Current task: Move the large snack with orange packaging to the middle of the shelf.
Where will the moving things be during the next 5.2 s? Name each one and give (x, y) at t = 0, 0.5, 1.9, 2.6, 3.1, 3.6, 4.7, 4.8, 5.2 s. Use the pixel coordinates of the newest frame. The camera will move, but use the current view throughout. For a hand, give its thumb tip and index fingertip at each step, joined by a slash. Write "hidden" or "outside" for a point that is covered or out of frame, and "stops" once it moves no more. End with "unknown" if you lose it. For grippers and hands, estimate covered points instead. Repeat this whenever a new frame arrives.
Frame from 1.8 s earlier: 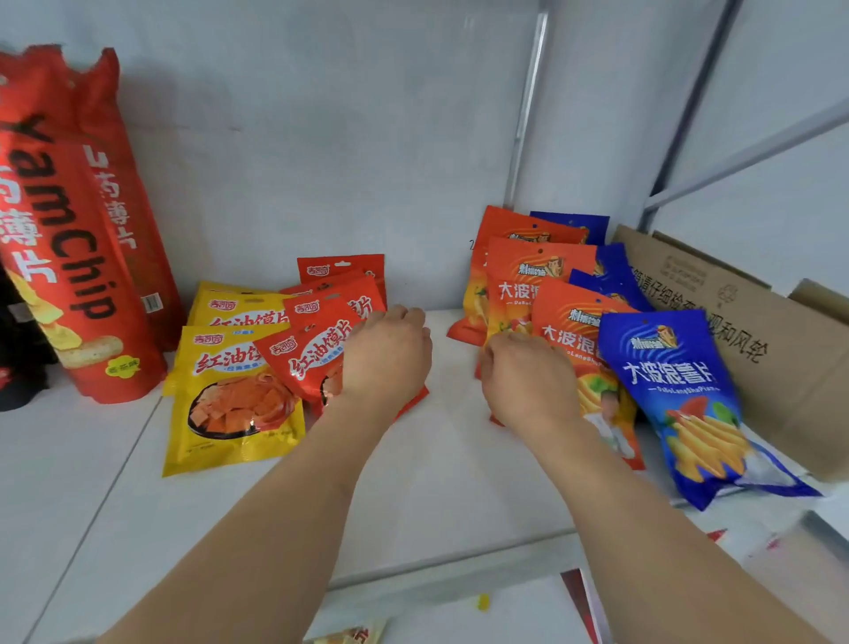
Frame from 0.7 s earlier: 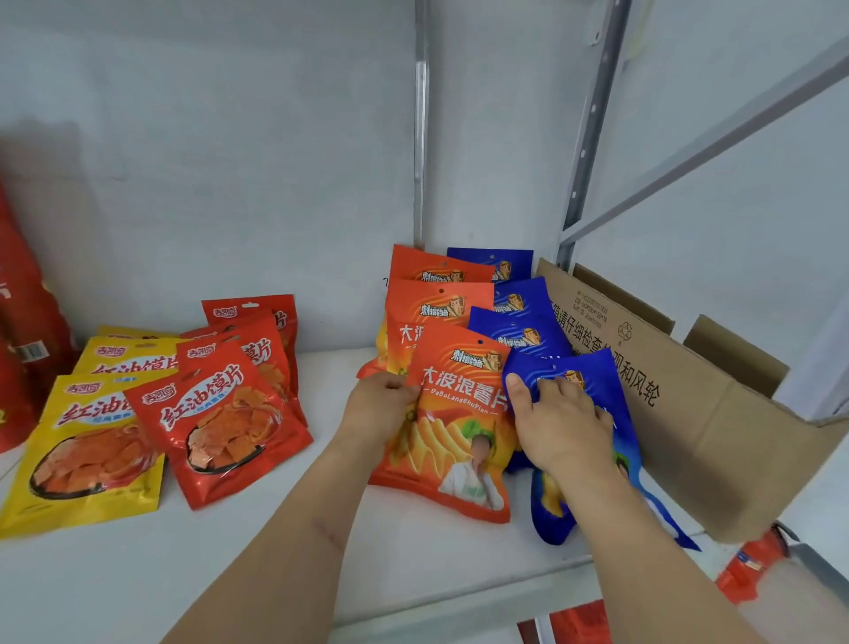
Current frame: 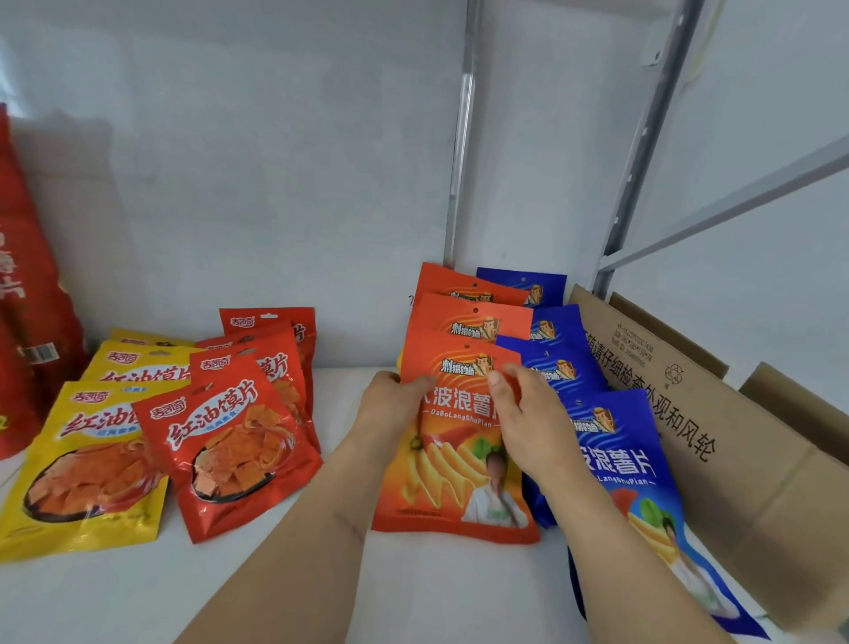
bunch of large orange chip bags: (458, 432) (462, 446) (354, 438) (339, 413) (315, 371) (318, 358) (353, 343) (353, 344) (354, 332)
large orange chip bag: (464, 288) (464, 288) (449, 369) (469, 350) (418, 442) (406, 434) (410, 449) (404, 449) (391, 445)
left hand: (438, 369)/(425, 382) (432, 390)/(428, 390) (325, 361)/(321, 360) (294, 347)/(291, 347) (301, 334)/(309, 335) (336, 328)/(321, 335) (347, 363)/(334, 364) (347, 365)/(332, 364) (344, 346)/(308, 341)
right hand: (492, 369)/(500, 364) (522, 347)/(504, 370) (444, 368)/(501, 344) (509, 338)/(502, 350) (438, 399)/(438, 408) (427, 402)/(421, 409) (400, 388)/(405, 384) (396, 391)/(400, 388) (393, 382)/(411, 376)

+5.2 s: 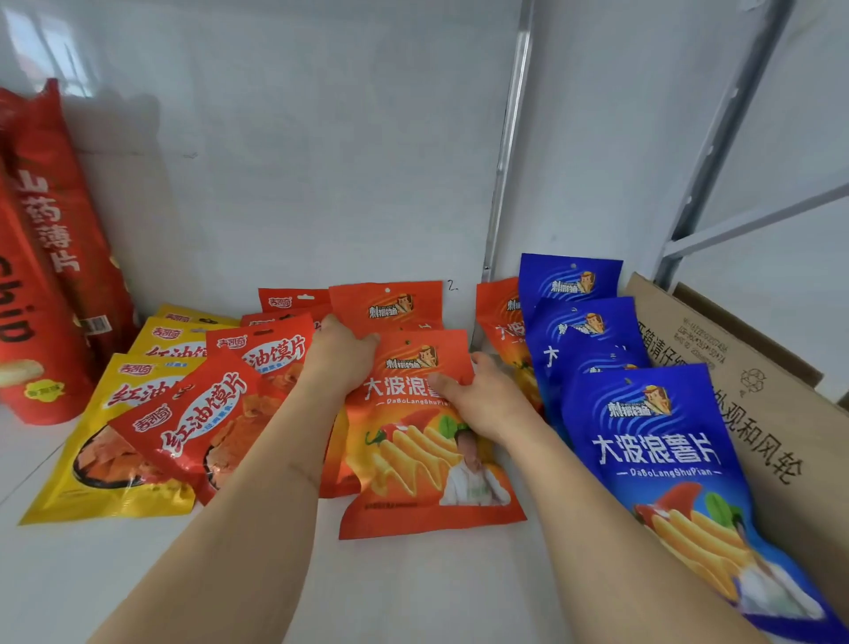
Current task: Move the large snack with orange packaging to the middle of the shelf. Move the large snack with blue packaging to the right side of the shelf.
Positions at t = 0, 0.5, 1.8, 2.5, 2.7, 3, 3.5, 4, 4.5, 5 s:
large orange chip bag: (422, 436) (497, 430) stops
bunch of large blue chip bags: (663, 471) (663, 471) (587, 451) (584, 450) (586, 452) (597, 474) (591, 477) (590, 466) (593, 465) (586, 456)
large blue chip bag: (568, 281) (568, 281) (568, 281) (568, 281) (568, 281) (568, 281) (568, 281) (565, 292) (552, 291) (575, 288)
left hand: (378, 330)/(342, 323) (408, 336)/(381, 307) (606, 424)/(585, 423) (596, 410)/(577, 417) (580, 404)/(565, 409) (581, 409)/(568, 409) (537, 323)/(552, 344) (524, 318)/(526, 337) (524, 313)/(529, 325) (544, 305)/(558, 324)
right hand: (427, 370)/(447, 364) (516, 368)/(539, 350) (634, 463)/(648, 445) (654, 421)/(674, 420) (647, 392)/(658, 400) (634, 383)/(643, 388) (635, 404)/(641, 406) (635, 406)/(642, 409) (635, 402)/(637, 403) (631, 384)/(629, 387)

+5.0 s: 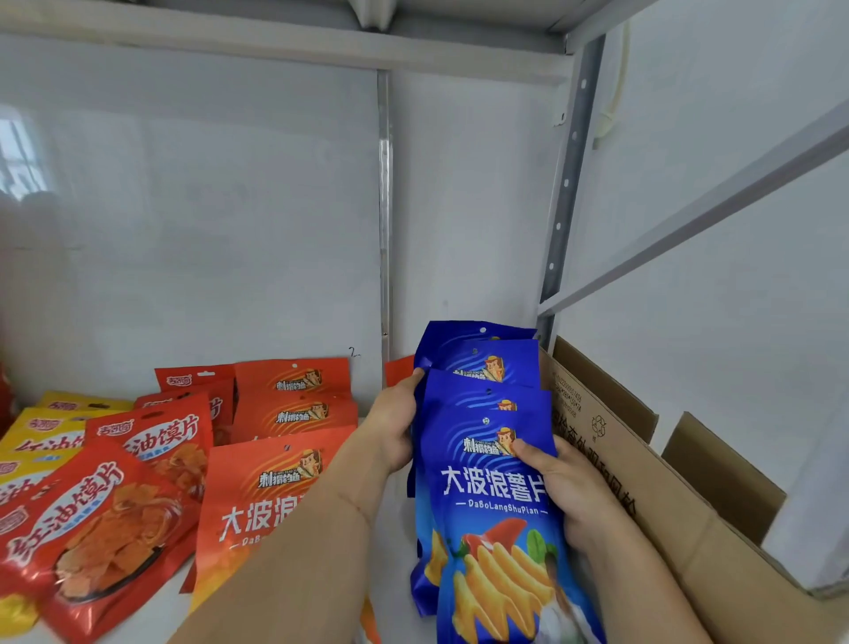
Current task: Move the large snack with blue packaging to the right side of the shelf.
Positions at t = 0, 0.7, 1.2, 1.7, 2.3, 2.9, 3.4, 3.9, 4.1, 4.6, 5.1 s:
large orange chip bag: (399, 370) (399, 370) (399, 370) (403, 385) (404, 378) (335, 338) (333, 372) (289, 440) (282, 487) (274, 551) (302, 525)
bunch of large blue chip bags: (491, 511) (494, 506) (500, 505) (502, 505) (503, 504) (482, 484) (479, 470) (474, 477) stops
left hand: (430, 368)/(448, 383) (412, 374)/(441, 389) (400, 384)/(432, 407) (417, 420)/(426, 426) (383, 370)/(395, 381) (281, 317)/(290, 329) (285, 356)/(290, 364) (222, 430)/(242, 437) (214, 472)/(227, 479) (205, 550)/(207, 542) (237, 518)/(240, 502)
right hand: (504, 438)/(509, 440) (492, 450)/(493, 445) (497, 448)/(499, 444) (503, 451)/(507, 449) (500, 451)/(504, 447) (488, 428)/(495, 427) (489, 412)/(508, 420) (507, 403)/(527, 393) (489, 398)/(503, 379) (273, 643)/(316, 553) outside/(320, 530)

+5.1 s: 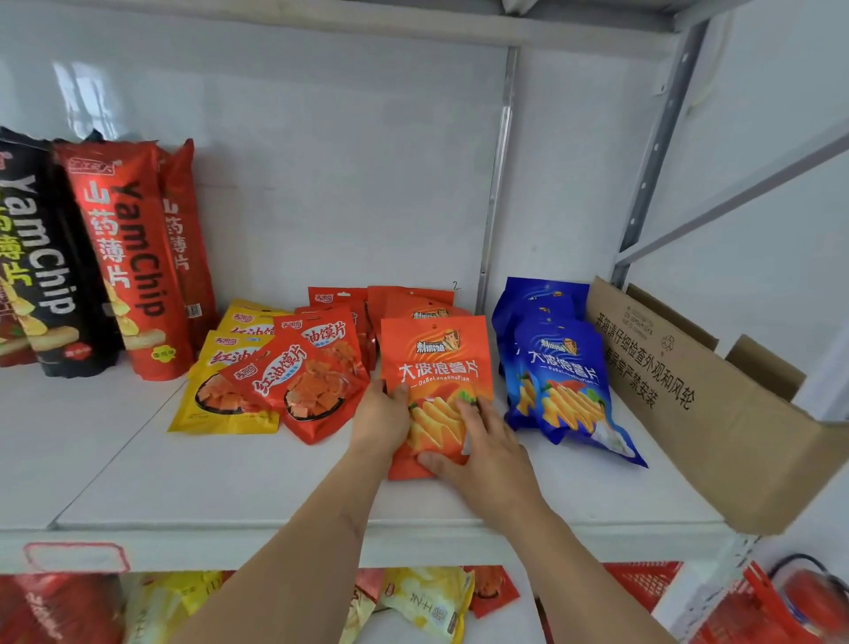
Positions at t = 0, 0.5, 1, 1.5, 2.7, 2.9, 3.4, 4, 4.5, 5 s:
large orange chip bag: (436, 396) (433, 376) stops
left hand: (400, 381)/(393, 376) (397, 361)/(392, 363) (397, 362)/(385, 361) (506, 304)/(487, 292) (530, 310)/(516, 312) (517, 313)/(505, 322) (508, 317)/(510, 322) (533, 339)/(523, 355) (532, 339)/(513, 345) (534, 308)/(518, 305)
right hand: (420, 452)/(457, 394) (416, 427)/(453, 375) (452, 401)/(470, 377) (587, 336)/(602, 331) (573, 300)/(565, 310) (572, 296)/(592, 297) (580, 344)/(612, 339) (573, 349)/(608, 347) (573, 351)/(607, 350) (582, 319)/(598, 322)

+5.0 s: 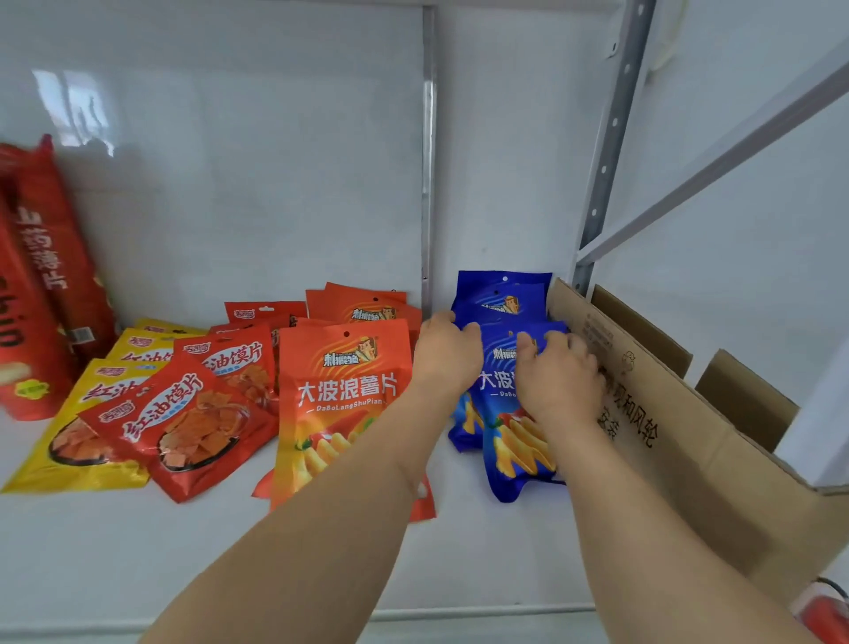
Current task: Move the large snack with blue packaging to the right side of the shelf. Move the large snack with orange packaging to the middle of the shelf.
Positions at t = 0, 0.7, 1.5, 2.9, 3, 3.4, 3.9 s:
large orange chip bag: (265, 486) (289, 475) (312, 465) (303, 457) (290, 456) hidden hidden
large orange chip bag: (345, 416) (351, 428) (375, 423) (370, 410) (366, 406) (369, 426) (368, 417)
bunch of large blue chip bags: (511, 398) (540, 411) stops
left hand: (468, 322)/(454, 318) (328, 400)/(312, 392) (347, 352)/(333, 354) (316, 352)/(337, 362) (321, 340)/(335, 347) (326, 372)/(307, 377) (348, 437)/(332, 414)
right hand: (527, 332)/(553, 334) (379, 349)/(414, 372) (400, 343)/(415, 362) (394, 355)/(432, 348) (396, 355)/(428, 351) (393, 377)/(446, 375) (393, 373)/(437, 374)

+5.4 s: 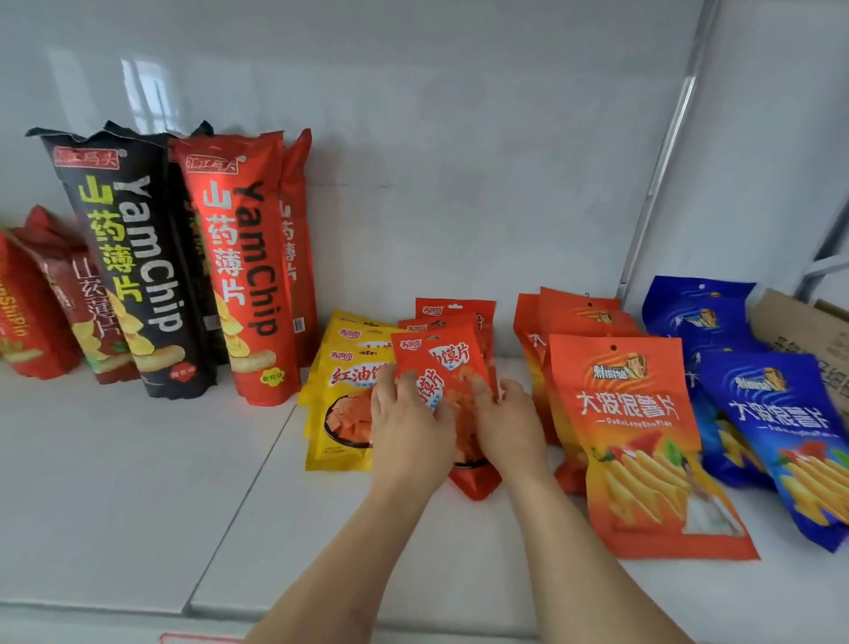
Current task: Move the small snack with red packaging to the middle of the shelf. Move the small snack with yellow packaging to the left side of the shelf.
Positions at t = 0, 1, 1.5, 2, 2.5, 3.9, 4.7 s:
bunch of small red snack packets: (451, 405) (461, 403) (469, 402) (476, 397) (471, 393) (483, 394) (483, 394)
left hand: (441, 392)/(408, 363) (437, 375)/(406, 330) (461, 367)/(417, 342) (468, 359)/(447, 337) (468, 350)/(446, 350) (359, 374)/(336, 348) (348, 356)/(328, 369)
right hand: (475, 368)/(484, 389) (474, 356)/(491, 365) (486, 352)/(492, 357) (498, 353)/(513, 348) (487, 380)/(515, 360) (394, 420)/(412, 399) (324, 467)/(365, 407)

